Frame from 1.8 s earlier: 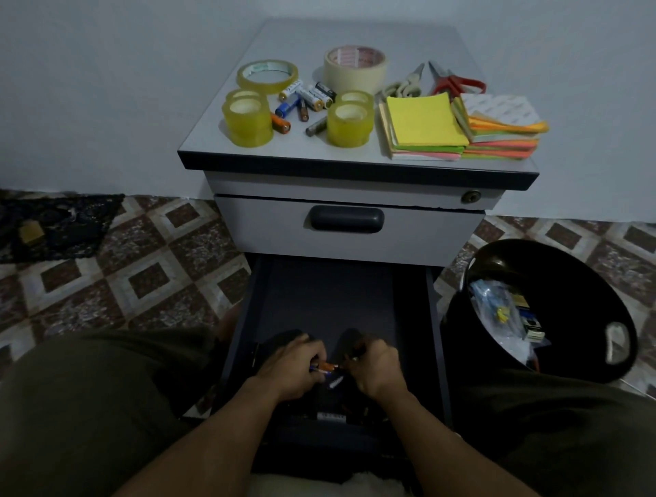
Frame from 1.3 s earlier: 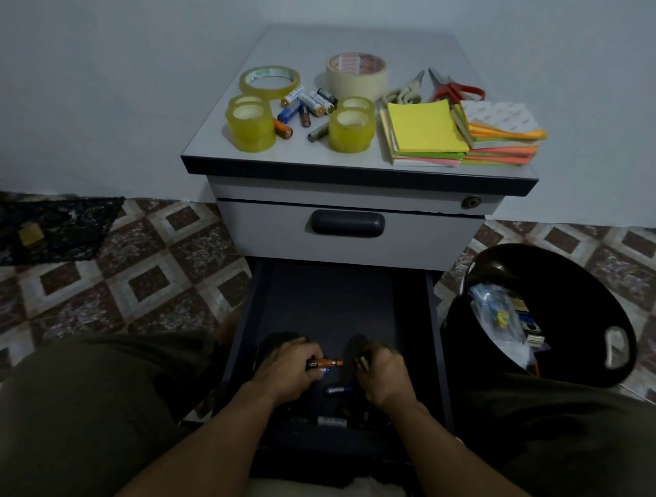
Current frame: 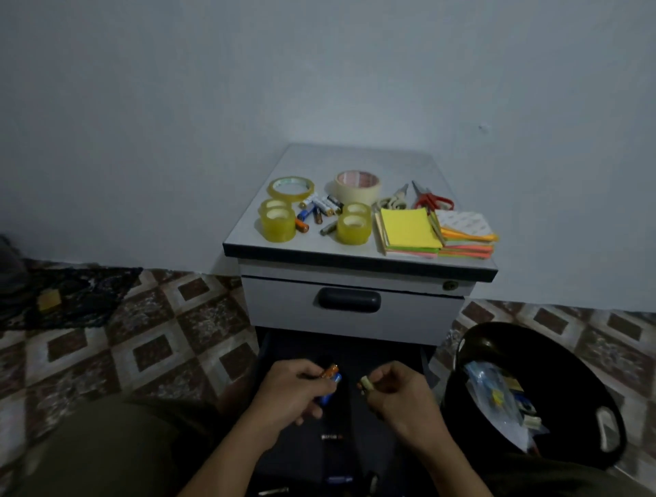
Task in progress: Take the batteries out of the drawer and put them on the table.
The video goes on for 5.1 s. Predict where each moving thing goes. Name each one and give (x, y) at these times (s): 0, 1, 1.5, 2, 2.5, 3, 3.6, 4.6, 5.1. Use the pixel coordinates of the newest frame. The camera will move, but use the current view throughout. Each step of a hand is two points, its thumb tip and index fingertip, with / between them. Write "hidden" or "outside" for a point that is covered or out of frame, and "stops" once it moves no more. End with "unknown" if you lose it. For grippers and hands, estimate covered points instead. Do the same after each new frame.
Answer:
orange and blue batteries: (330, 379) (297, 200) (300, 209) stops
black and gold batteries: (365, 385) (332, 190) (326, 200) (331, 204) stops
blue and silver-orange batteries: hidden hidden hidden hidden hidden (335, 474) (335, 474) (335, 428) (330, 431)
left hand: (335, 383)/(333, 381) (307, 196)/(287, 190) (311, 202)/(284, 186) (304, 190)/(283, 187) (302, 208)/(306, 213) (328, 431)/(327, 412) outside/(304, 456) (338, 450)/(333, 400) (330, 441)/(330, 425)
right hand: (365, 398)/(372, 389) (334, 194)/(335, 187) (334, 193)/(333, 193) (337, 188)/(332, 190) (383, 198)/(378, 198) (357, 452)/(358, 425) (344, 494)/(348, 445) (361, 456)/(379, 426) (358, 457)/(363, 428)

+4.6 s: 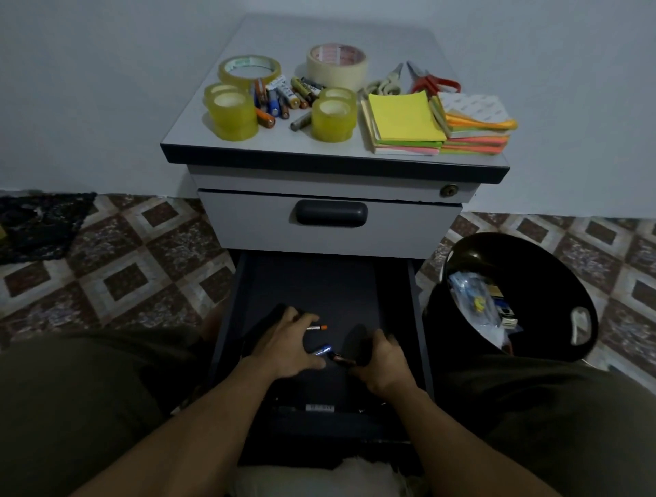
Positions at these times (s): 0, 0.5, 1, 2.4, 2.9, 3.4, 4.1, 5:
blue and silver-orange batteries: (321, 343) (317, 346) (311, 346) (320, 279) (258, 39) (279, 67) (280, 77) (275, 80)
black and brown batteries: (344, 361) (346, 353) (348, 345) (355, 284) (339, 59) (314, 73) (311, 78) (316, 80)
left hand: (325, 362)/(318, 318) (316, 354)/(316, 340) (310, 353)/(307, 343) (316, 287)/(313, 283) (262, 54)/(251, 61) (274, 62)/(258, 69) (285, 86)/(263, 76) (251, 109)/(261, 106)
right hand: (347, 365)/(365, 338) (344, 366)/(349, 341) (347, 355)/(346, 334) (356, 300)/(359, 285) (346, 79)/(352, 55) (321, 73)/(326, 60) (310, 80)/(328, 69) (386, 73)/(377, 89)

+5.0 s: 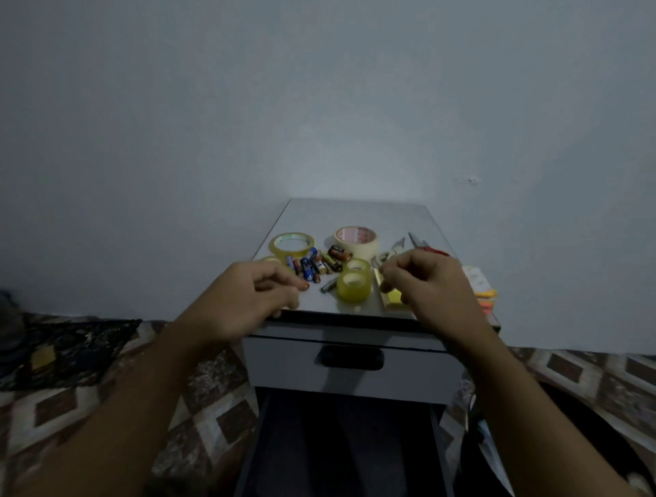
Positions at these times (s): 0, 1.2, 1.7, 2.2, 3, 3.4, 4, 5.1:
left hand: (296, 293)/(303, 291) outside outside outside outside outside outside outside
right hand: (388, 271)/(382, 281) outside outside outside outside outside outside outside

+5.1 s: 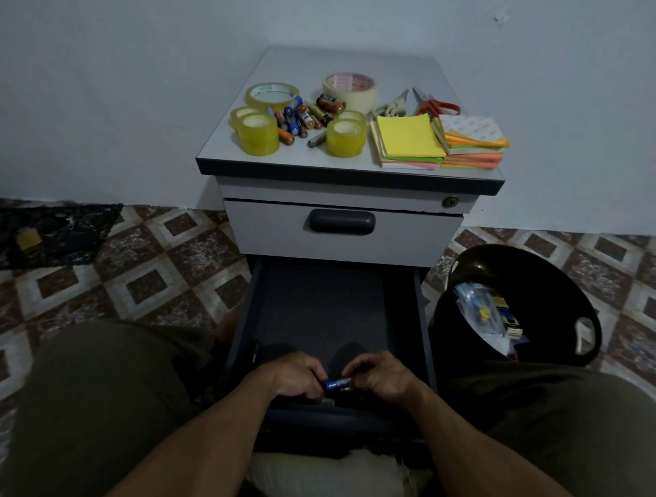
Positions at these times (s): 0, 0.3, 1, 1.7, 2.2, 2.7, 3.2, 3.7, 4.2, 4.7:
white battery: hidden (324, 375) (315, 293) (286, 91) (290, 109) (289, 110) stops
blue and gold batteries: (339, 384) (342, 367) (362, 288) (325, 89) (308, 117) (312, 121) stops
left hand: (316, 400)/(325, 387) (316, 375)/(323, 368) (303, 294)/(307, 286) (273, 87)/(280, 77) (289, 119)/(290, 103) (284, 110)/(287, 97) (263, 59)/(264, 62) (305, 298)/(309, 304) (298, 386)/(295, 390) (301, 333)/(300, 350)
right hand: (353, 388)/(345, 380) (352, 373)/(349, 364) (375, 293)/(372, 285) (338, 92)/(340, 79) (321, 118)/(319, 105) (321, 109)/(321, 105) (348, 68)/(345, 60) (361, 286)/(355, 285) (369, 387)/(354, 390) (356, 370)/(344, 362)

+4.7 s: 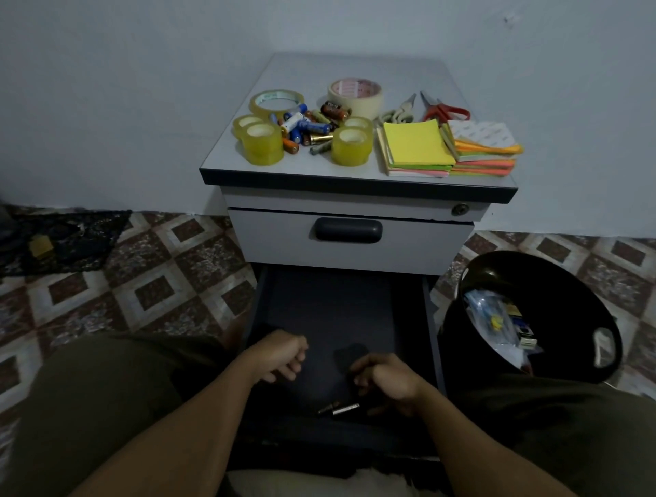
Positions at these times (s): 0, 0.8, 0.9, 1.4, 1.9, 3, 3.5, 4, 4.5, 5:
slim gold and black batteries: (346, 409) (346, 409) (346, 409) (346, 415) (330, 400) (317, 380) (312, 363) (314, 363) (315, 359) (324, 340)
slim black and silver battery: (329, 408) (329, 408) (329, 408) (329, 408) (329, 408) (329, 408) (317, 330) (318, 338) (337, 328) (342, 322)
left hand: (306, 343)/(305, 361) (294, 317)/(299, 329) (294, 317)/(304, 329) (300, 350)/(321, 334) (309, 344)/(313, 335) (322, 403)/(308, 319) (314, 377)/(302, 321) (314, 366)/(317, 343) (314, 365)/(313, 358) (322, 354)/(322, 346)
right hand: (363, 382)/(351, 374) (370, 366)/(356, 359) (370, 365)/(355, 360) (365, 395)/(346, 392) (353, 379)/(345, 368) (347, 374)/(351, 351) (332, 363)/(325, 343) (332, 357)/(322, 346) (345, 351)/(348, 347) (354, 340)/(356, 336)

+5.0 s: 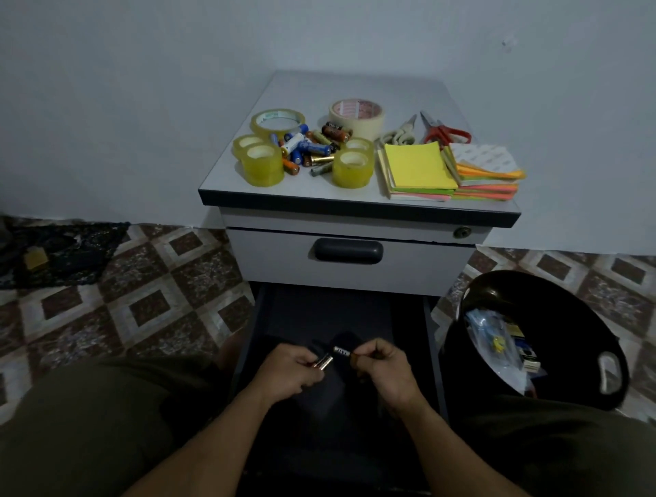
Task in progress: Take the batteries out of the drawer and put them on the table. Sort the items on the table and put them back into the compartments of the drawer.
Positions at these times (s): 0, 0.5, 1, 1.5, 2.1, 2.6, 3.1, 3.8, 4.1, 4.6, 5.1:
dark open drawer: (340, 381) (340, 381) (340, 381) (340, 381) (340, 381) (340, 381) (340, 381) (340, 381) (337, 407) (341, 362) (343, 326)
slim gold and black batteries: (323, 363) (325, 314) (294, 107) (316, 123) (314, 130) (309, 136) stops
slim black and silver battery: (342, 351) (369, 310) (358, 97) (327, 125) (328, 135) (327, 139) hidden hidden hidden hidden hidden
left hand: (320, 378)/(321, 369) (324, 335)/(321, 325) (306, 126)/(294, 122) (316, 138)/(302, 137) (313, 138)/(302, 134) (310, 120)/(302, 117) (274, 67)/(278, 71) (293, 371)/(304, 384) (293, 385)/(294, 391) (303, 334)/(314, 336) (304, 324)/(287, 307)
right hand: (353, 363)/(356, 359) (379, 319)/(386, 318) (373, 124)/(378, 124) (337, 137)/(338, 137) (336, 142)/(338, 135) (341, 128)/(344, 127) (397, 104)/(390, 99) (393, 407)/(381, 410) (395, 414)/(385, 412) (385, 351)/(379, 350) (386, 336)/(395, 332)

